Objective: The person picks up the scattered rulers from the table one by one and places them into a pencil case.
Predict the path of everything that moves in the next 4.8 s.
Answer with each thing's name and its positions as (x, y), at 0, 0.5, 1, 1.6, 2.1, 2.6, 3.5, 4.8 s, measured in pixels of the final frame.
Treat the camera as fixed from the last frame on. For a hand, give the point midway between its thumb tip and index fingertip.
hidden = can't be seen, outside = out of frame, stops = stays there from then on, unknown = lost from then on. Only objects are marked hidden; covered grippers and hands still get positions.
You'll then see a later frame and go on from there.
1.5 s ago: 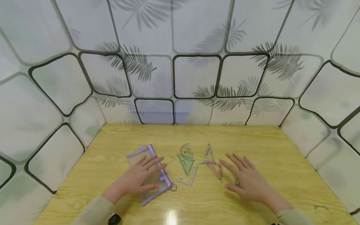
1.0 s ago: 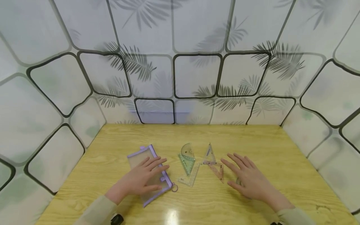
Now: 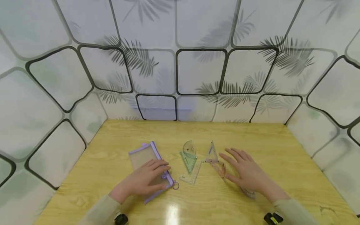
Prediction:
purple mesh pencil case: (150, 171) (150, 171) (150, 171) (150, 171) (150, 171) (149, 172) (144, 174) (134, 170)
left hand: (169, 176) (173, 177) (171, 177) (169, 170) (167, 167) (167, 171) (158, 179) (140, 178)
right hand: (222, 165) (225, 165) (228, 166) (233, 167) (233, 167) (234, 169) (239, 174) (240, 176)

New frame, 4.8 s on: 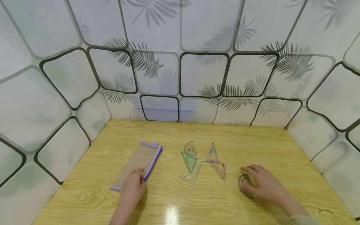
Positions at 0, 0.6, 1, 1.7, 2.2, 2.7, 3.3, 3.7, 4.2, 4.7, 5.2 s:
purple mesh pencil case: (137, 167) (136, 167) (136, 166) (137, 167) (139, 167) (141, 168) (143, 169) stops
left hand: (143, 175) (138, 175) (136, 172) (135, 173) (137, 174) (139, 176) (140, 177) stops
right hand: (239, 176) (240, 177) (241, 178) (240, 181) (240, 182) (241, 182) (242, 184) (241, 184) (244, 182) (251, 177) (253, 172)

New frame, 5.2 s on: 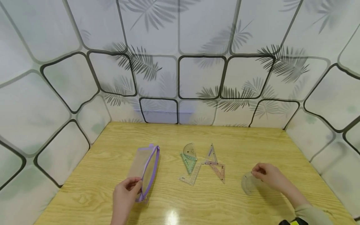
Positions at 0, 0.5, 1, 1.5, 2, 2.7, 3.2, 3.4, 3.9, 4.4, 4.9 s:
purple mesh pencil case: (143, 173) (143, 173) (144, 175) (145, 174) (147, 174) (149, 173) (153, 171) (154, 170) (157, 168) stops
clear protractor: (249, 183) (242, 175) (237, 171) (224, 165) (209, 157) (192, 153) (181, 153) (177, 154) (170, 156) (164, 160) (162, 162)
left hand: (141, 180) (143, 181) (144, 182) (146, 182) (148, 181) (150, 180) (154, 177) (154, 176) (156, 175) stops
right hand: (251, 173) (249, 169) (244, 167) (231, 162) (218, 158) (199, 153) (188, 152) (184, 152) (176, 153) (171, 156) (169, 158)

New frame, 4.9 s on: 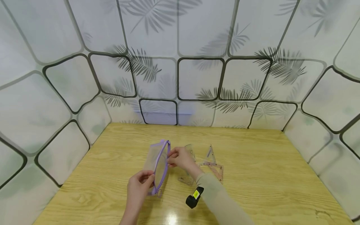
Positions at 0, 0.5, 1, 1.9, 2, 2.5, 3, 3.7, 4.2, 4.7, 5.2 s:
right hand: (167, 158) (166, 159) (170, 155) (182, 153) (184, 153) (195, 152) (202, 153) (208, 159) (213, 163) (215, 167) (215, 169)

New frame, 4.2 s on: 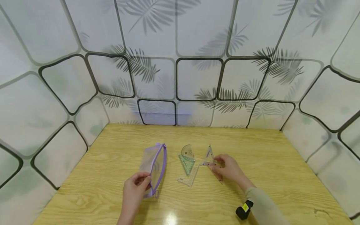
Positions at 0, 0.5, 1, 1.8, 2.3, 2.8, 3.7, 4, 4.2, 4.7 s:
pink triangle ruler: (217, 171) (217, 171) (217, 171) (217, 171) (216, 171) (216, 172) (215, 170) (214, 168) (213, 166) (209, 162)
right hand: (212, 163) (215, 167) (215, 169) (215, 170) (215, 170) (216, 171) (218, 166) (217, 163) (216, 161) (213, 157)

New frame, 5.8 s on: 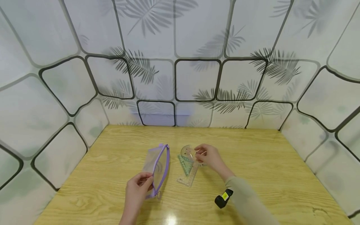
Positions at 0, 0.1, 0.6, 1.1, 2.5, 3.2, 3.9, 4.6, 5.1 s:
pink triangle ruler: (194, 157) (191, 158) (183, 158) (176, 160) (164, 163) (161, 167) hidden hidden hidden
right hand: (195, 152) (193, 152) (184, 152) (178, 154) (168, 157) (167, 157) (170, 156) (177, 154) (183, 152)

